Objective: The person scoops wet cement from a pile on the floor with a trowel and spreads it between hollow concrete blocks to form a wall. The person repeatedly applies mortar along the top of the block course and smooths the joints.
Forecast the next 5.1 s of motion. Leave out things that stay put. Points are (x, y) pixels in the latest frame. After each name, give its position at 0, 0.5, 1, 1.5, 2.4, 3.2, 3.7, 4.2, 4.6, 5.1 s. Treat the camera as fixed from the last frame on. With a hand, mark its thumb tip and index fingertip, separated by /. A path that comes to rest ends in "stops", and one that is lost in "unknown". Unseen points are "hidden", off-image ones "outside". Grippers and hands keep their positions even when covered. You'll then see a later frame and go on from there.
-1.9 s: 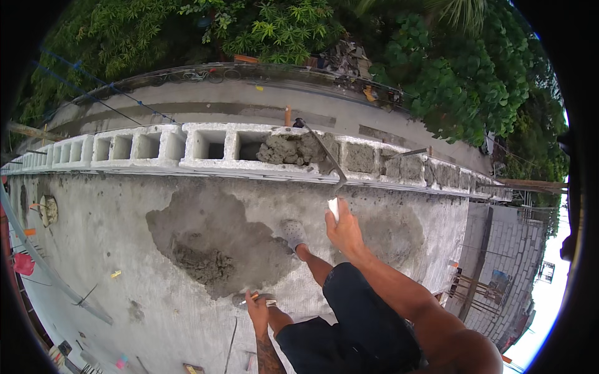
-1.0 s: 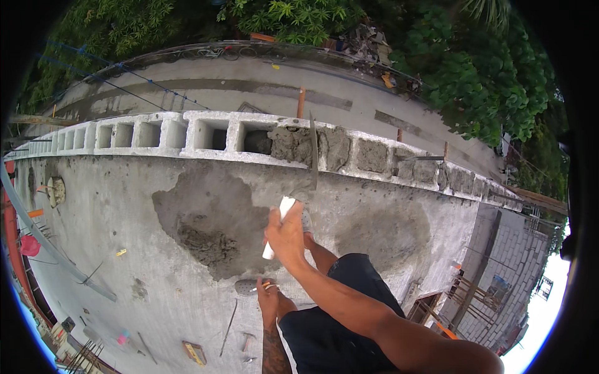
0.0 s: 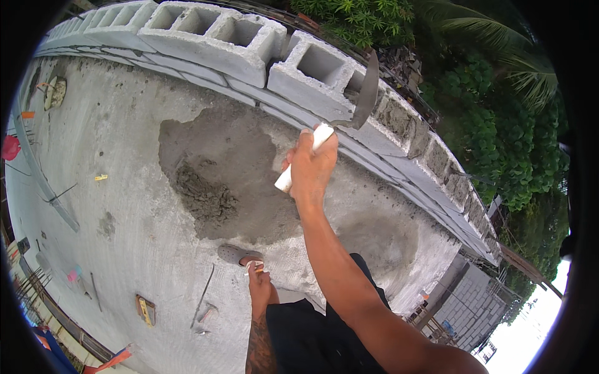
steel trowel with white handle: (356, 120) (290, 202) (230, 215) (234, 180) (224, 200) (238, 194) (216, 199) (309, 194) (393, 104) (432, 104)
cigarette: (255, 270) (253, 264) (231, 270) (231, 266) (243, 267) (250, 265) (251, 266) (258, 262) (265, 259) (267, 267)
left hand: (266, 275)/(256, 262) (265, 268)/(252, 257) (244, 271)/(231, 264) (245, 267)/(233, 260) (256, 270)/(245, 264) (262, 268)/(253, 262) (264, 268)/(255, 264) (283, 275)/(276, 267) (277, 263)/(268, 252) (279, 271)/(268, 260)
right hand: (304, 135)/(311, 133) (296, 224)/(298, 225) (231, 222)/(234, 223) (247, 197)/(250, 188) (227, 210)/(230, 211) (239, 202)/(244, 204) (224, 206)/(228, 206) (334, 220)/(342, 219) (415, 141)/(421, 133) (457, 153)/(450, 125)

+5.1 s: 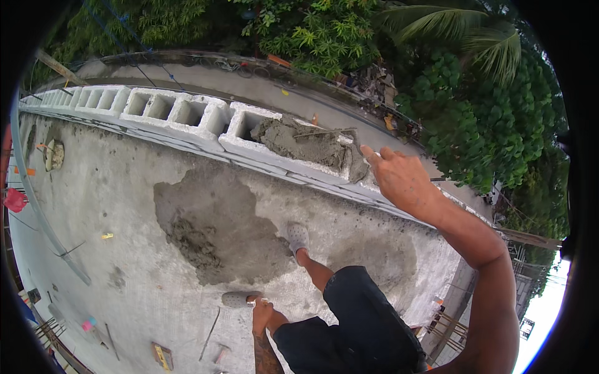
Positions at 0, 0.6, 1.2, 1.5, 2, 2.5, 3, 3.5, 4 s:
steel trowel with white handle: (343, 132) (336, 142) (316, 143) (333, 155) (292, 144) (292, 144) (224, 200) (227, 265) (217, 248)
left hand: (270, 302)/(260, 294) (271, 292)/(261, 281) (279, 298)/(270, 289) (277, 297)/(265, 286) (277, 303)/(268, 292) (274, 307)/(264, 297) (265, 304)/(255, 297) (279, 308)/(273, 303) (273, 304)/(267, 299)
right hand: (378, 167)/(367, 143) (377, 181)/(370, 163) (326, 179)/(328, 166) (344, 199)/(344, 171) (289, 184)/(295, 161) (279, 183)/(292, 162) (247, 243)/(248, 232) (237, 272)/(242, 266) (224, 248)/(234, 250)

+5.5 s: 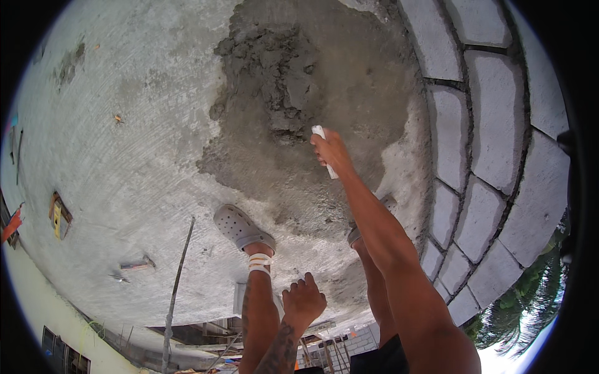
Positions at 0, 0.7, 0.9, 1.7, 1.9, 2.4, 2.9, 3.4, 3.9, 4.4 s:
steel trowel with white handle: (310, 120) (322, 123) (294, 110) (537, 242) (559, 216) hidden hidden (544, 234) (566, 203) (559, 212)
cigarette: hidden (300, 272) hidden hidden hidden hidden (402, 298) (321, 297) (331, 253) (345, 242)
left hand: (318, 295)/(306, 280) (321, 295)/(310, 281) (319, 293)/(308, 280) (324, 292)/(312, 272) (338, 290)/(326, 269) (367, 305)/(355, 282) (399, 317)/(402, 286) (331, 312)/(318, 281) (339, 278)/(327, 232) (356, 272)/(338, 220)
right hand: (311, 138)/(314, 146) (314, 156)/(317, 163) (297, 135)/(303, 140) (527, 286)/(523, 284) (545, 253)/(546, 247) unknown

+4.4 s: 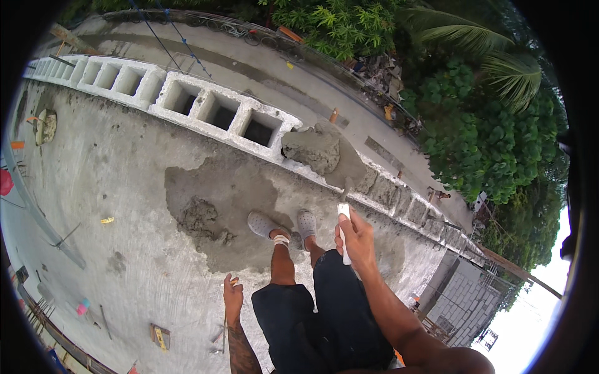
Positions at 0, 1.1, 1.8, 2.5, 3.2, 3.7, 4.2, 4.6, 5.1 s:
steel trowel with white handle: (344, 182) (309, 192) (260, 268) (229, 255) (192, 242) (220, 222) (218, 224) (179, 218) (221, 214)
cigarette: (232, 280) (254, 288) (266, 283) (225, 291) (219, 295) (215, 295) (213, 295) (215, 292) (216, 290)
left hand: (239, 287)/(230, 275) (262, 293)/(248, 283) (273, 288)/(264, 279) (236, 290)/(225, 285) (223, 296)/(213, 293) (220, 295)/(211, 292) stops
right hand: (341, 219)/(340, 209) (339, 218)/(319, 229) (269, 256)/(269, 250) (234, 256)/(237, 249) (204, 248)/(210, 243) (229, 237)/(237, 234) (226, 239)/(232, 236) (190, 228)/(197, 224) (231, 216)/(235, 222)

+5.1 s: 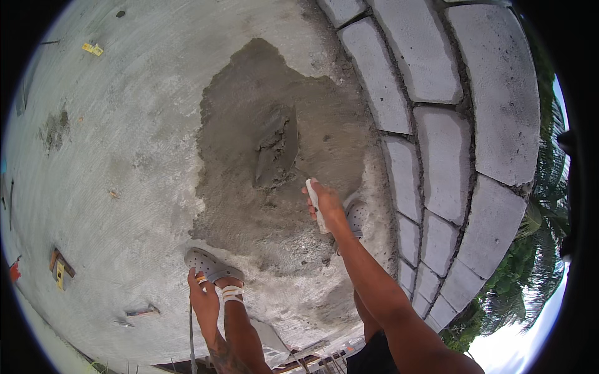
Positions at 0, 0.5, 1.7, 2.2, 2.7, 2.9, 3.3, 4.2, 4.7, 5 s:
steel trowel with white handle: (293, 164) (354, 83) (340, 150) (279, 175) (284, 174) (262, 168) (267, 192) (527, 150) (531, 185) (547, 133)
cigarette: (199, 276) (207, 277) (225, 274) (225, 272) (222, 274) (218, 276) (219, 285) (237, 304) (222, 317) (229, 318)
left hand: (206, 285)/(192, 269) (215, 293)/(200, 268) (234, 285)/(219, 263) (234, 281)/(218, 261) (233, 284)/(216, 263) (231, 283)/(213, 262) (230, 290)/(213, 272) (251, 308)/(232, 287) (235, 323)/(214, 301) (243, 327)/(221, 302)
right hand: (313, 177)/(305, 188) (342, 107)/(350, 107) (344, 177)/(350, 175) (295, 209)/(299, 202) (311, 194)/(318, 192) (287, 193)/(293, 185) (303, 225)/(307, 221) (522, 191)/(519, 186) (519, 229)/(522, 212) (536, 180)/(537, 161)

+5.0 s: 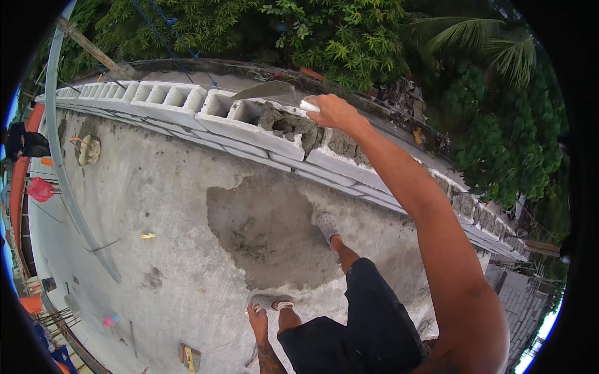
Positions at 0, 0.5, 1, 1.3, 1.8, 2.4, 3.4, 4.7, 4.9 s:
steel trowel with white handle: (279, 94) (316, 139) (295, 121) (277, 251) (268, 249) (246, 248) (232, 237) (285, 205) (284, 214)
cigarette: (255, 309) (262, 304) (268, 307) (287, 297) (290, 289) (277, 298) (279, 299) (288, 293) (294, 291)
left hand: (262, 311)/(249, 303) (268, 308)/(256, 300) (274, 309)/(264, 303) (297, 298)/(287, 292) (296, 293)/(285, 283) (289, 299)/(277, 295) (291, 298)/(280, 293) (293, 295)/(285, 291) (299, 293)/(291, 287)
right hand: (315, 119)/(309, 106) (292, 171)/(309, 155) (289, 173)/(292, 161) (298, 254)/(300, 246) (273, 235)/(276, 228) (259, 250)/(267, 247) (247, 243)/(254, 242) (304, 212)/(306, 206) (298, 217)/(302, 212)

